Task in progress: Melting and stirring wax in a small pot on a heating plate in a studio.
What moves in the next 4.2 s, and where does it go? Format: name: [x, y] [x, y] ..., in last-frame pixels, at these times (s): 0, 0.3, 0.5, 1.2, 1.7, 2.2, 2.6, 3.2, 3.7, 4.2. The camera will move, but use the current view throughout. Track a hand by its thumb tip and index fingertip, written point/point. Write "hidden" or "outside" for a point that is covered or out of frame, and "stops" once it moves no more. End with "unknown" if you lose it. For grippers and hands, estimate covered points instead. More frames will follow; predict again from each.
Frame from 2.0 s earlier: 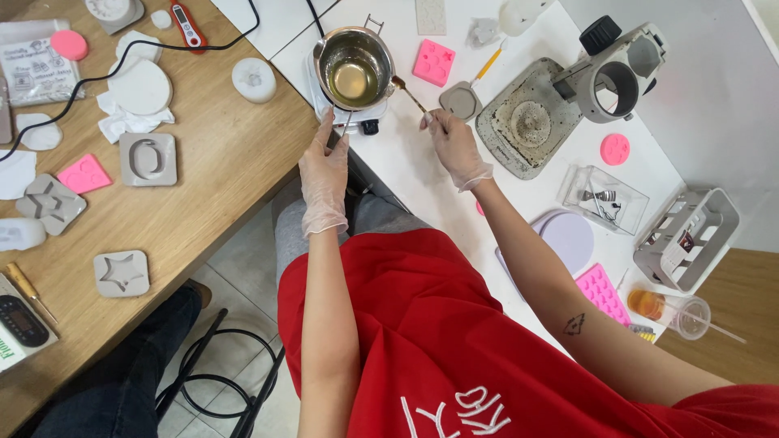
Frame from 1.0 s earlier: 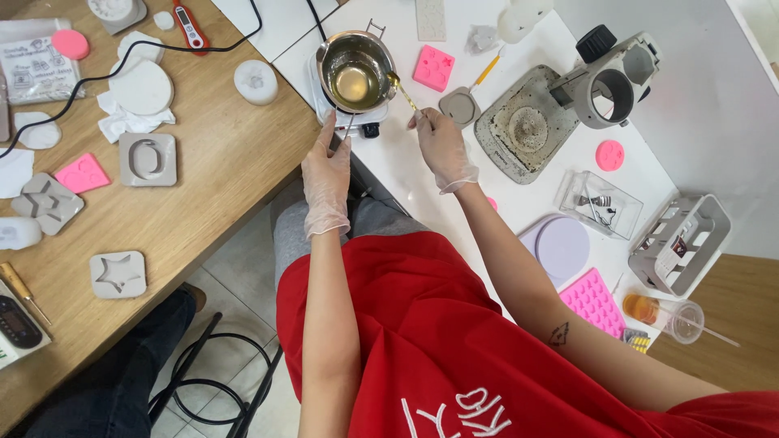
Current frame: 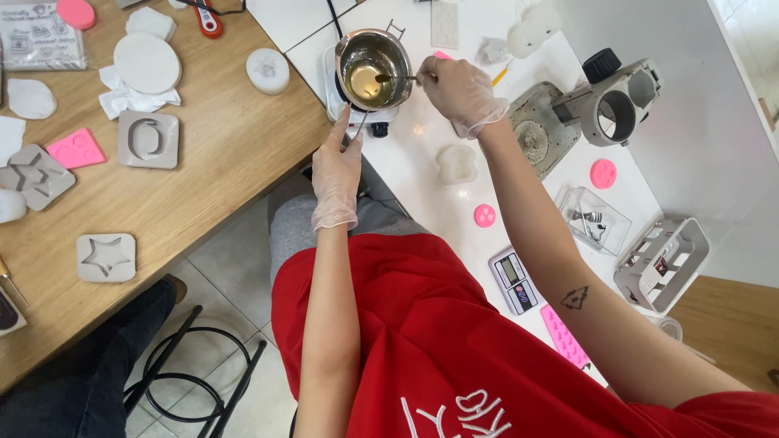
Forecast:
small steel melting pot with wire handle: [374, 71] [373, 68] [373, 69] [373, 68] [372, 68] [373, 67] [371, 68] [377, 68] [386, 78] [390, 80]
long gold stirring spoon: [408, 78] [421, 63] [423, 74] [425, 73] [418, 57] [410, 67] [409, 69] [394, 68] [396, 75] [393, 84]
right hand: [425, 76]/[426, 78] [441, 58]/[441, 62] [448, 71]/[452, 82] [448, 70]/[453, 68] [437, 54]/[437, 61] [419, 62]/[423, 66] [419, 77]/[423, 79] [402, 70]/[415, 68] [404, 83]/[419, 76] [402, 89]/[415, 81]

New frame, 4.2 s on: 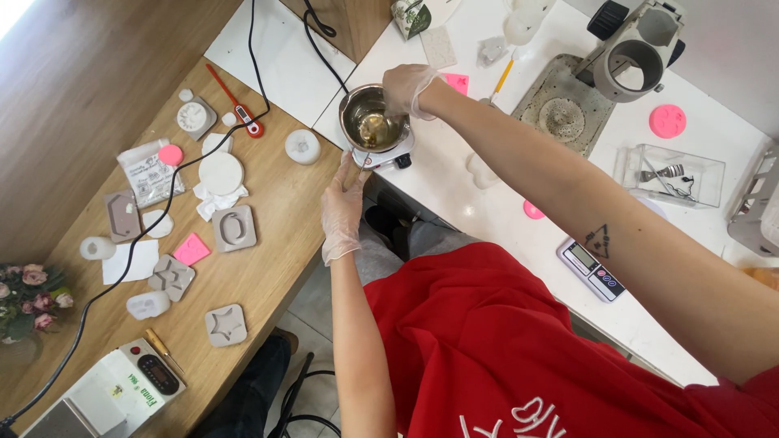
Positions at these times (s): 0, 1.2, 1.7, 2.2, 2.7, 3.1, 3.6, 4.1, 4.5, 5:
long gold stirring spoon: [385, 117] [368, 114] [384, 112] [389, 88] [394, 80] [393, 82] [392, 82] [388, 87] [385, 89] [378, 86]
right hand: [394, 118]/[403, 106] [374, 104]/[377, 99] [389, 110]/[399, 100] [396, 86]/[407, 77] [411, 85]/[420, 81] [409, 81]/[422, 76] [404, 61]/[416, 64] [404, 83]/[419, 82] [405, 89]/[418, 86] [388, 74]/[405, 76]

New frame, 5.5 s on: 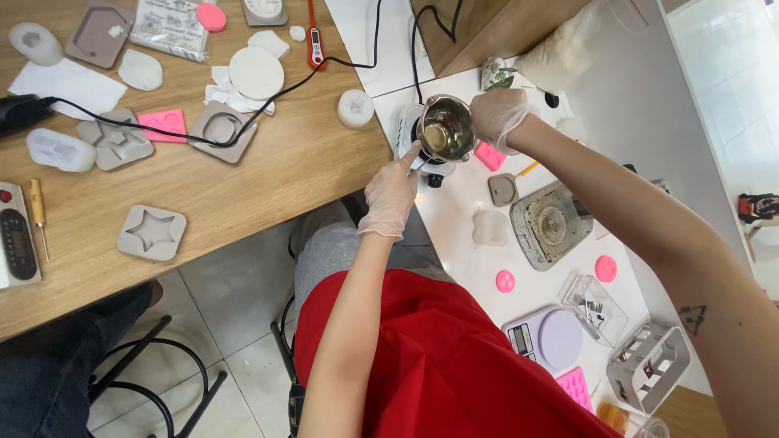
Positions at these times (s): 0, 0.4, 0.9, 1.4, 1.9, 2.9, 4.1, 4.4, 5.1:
long gold stirring spoon: [469, 117] [469, 116] [469, 112] [465, 109] [474, 115] [469, 133] [487, 125] [486, 136] [491, 133]
right hand: [480, 124]/[495, 126] [483, 115]/[496, 125] [481, 121]/[495, 131] [482, 114]/[492, 123] [498, 136]/[507, 137] [479, 145]/[486, 143] [503, 123]/[519, 118] [503, 133]/[521, 136] [514, 134]/[512, 144]

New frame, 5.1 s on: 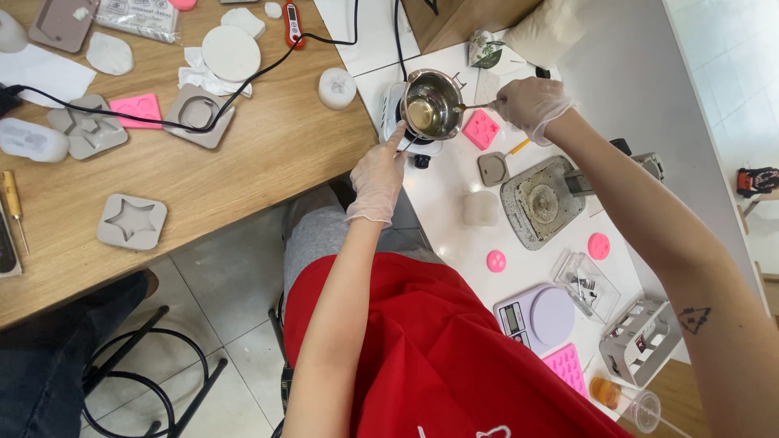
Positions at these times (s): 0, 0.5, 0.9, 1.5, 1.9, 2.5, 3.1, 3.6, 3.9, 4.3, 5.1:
small steel melting pot with wire handle: [432, 105] [433, 104] [436, 100] [438, 94] [438, 90] [434, 89] [432, 87] [433, 87] [435, 90] stops
long gold stirring spoon: [482, 106] [484, 108] [480, 107] [473, 132] [466, 112] [453, 102] [452, 92] [456, 95] [453, 97] [458, 105] [447, 104]
right hand: [505, 107]/[503, 117] [496, 114]/[498, 119] [490, 108]/[492, 116] [481, 146]/[480, 158] [470, 128]/[472, 127] [462, 115]/[466, 122] [464, 99]/[460, 104] [461, 107]/[459, 107] [461, 104]/[457, 107] [464, 112]/[463, 113] [455, 111]/[452, 111]

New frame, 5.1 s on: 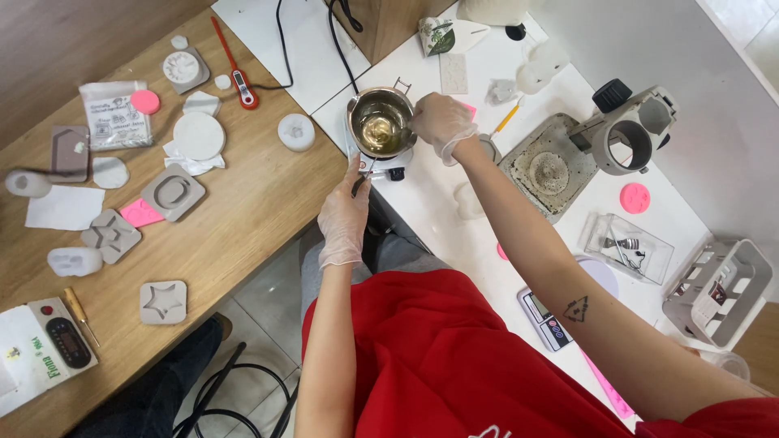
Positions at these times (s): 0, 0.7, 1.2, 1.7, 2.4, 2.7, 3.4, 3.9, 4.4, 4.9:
left hand: [370, 183]/[360, 155] [369, 183]/[359, 157] [371, 185]/[361, 157] [370, 186]/[360, 156] [370, 188]/[362, 159] [369, 186]/[362, 159] [369, 186]/[361, 156] [365, 180]/[329, 156] [295, 250]/[255, 241] [295, 250]/[271, 212]
right hand: [417, 120]/[416, 119] [417, 104]/[419, 108] [427, 116]/[426, 113] [412, 122]/[411, 123] [422, 111]/[428, 109] [414, 121]/[421, 115] [415, 112]/[431, 113] [442, 128]/[456, 116] [435, 197]/[447, 174] [418, 191]/[435, 173]

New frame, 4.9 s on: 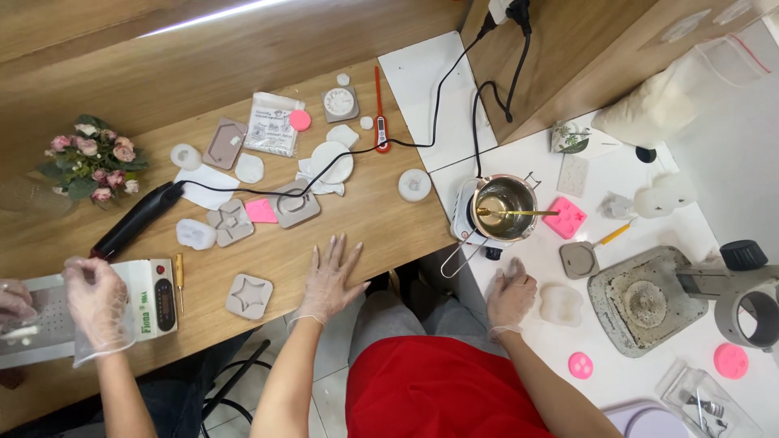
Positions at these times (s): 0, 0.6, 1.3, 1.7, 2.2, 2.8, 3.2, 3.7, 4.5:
left hand: [369, 286]/[360, 245] [361, 284]/[360, 242] [360, 283]/[361, 245] [359, 284]/[359, 245] stops

